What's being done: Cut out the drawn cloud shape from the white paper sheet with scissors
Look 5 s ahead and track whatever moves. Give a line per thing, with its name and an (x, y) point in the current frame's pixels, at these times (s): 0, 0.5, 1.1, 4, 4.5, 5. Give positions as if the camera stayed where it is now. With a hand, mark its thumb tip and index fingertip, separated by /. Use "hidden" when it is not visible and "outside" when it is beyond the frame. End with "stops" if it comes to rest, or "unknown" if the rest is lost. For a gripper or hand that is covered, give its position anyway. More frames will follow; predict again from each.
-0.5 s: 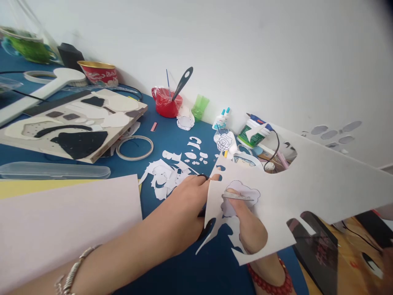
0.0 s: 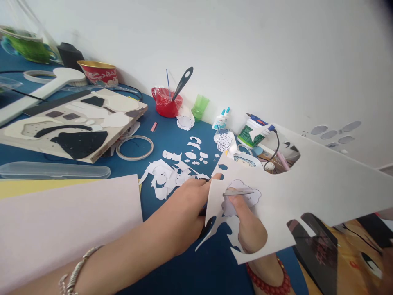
left hand: (205, 209)/(226, 193) (214, 216)/(232, 208) (212, 217)/(231, 210) (206, 220)/(225, 201) (206, 217)/(224, 205) (205, 218)/(221, 207)

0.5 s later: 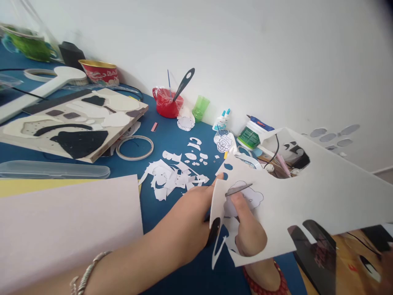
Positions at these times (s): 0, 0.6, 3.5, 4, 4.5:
left hand: (214, 218)/(232, 210) (213, 219)/(231, 212) (206, 221)/(225, 202) (206, 219)/(224, 206) (205, 220)/(221, 209)

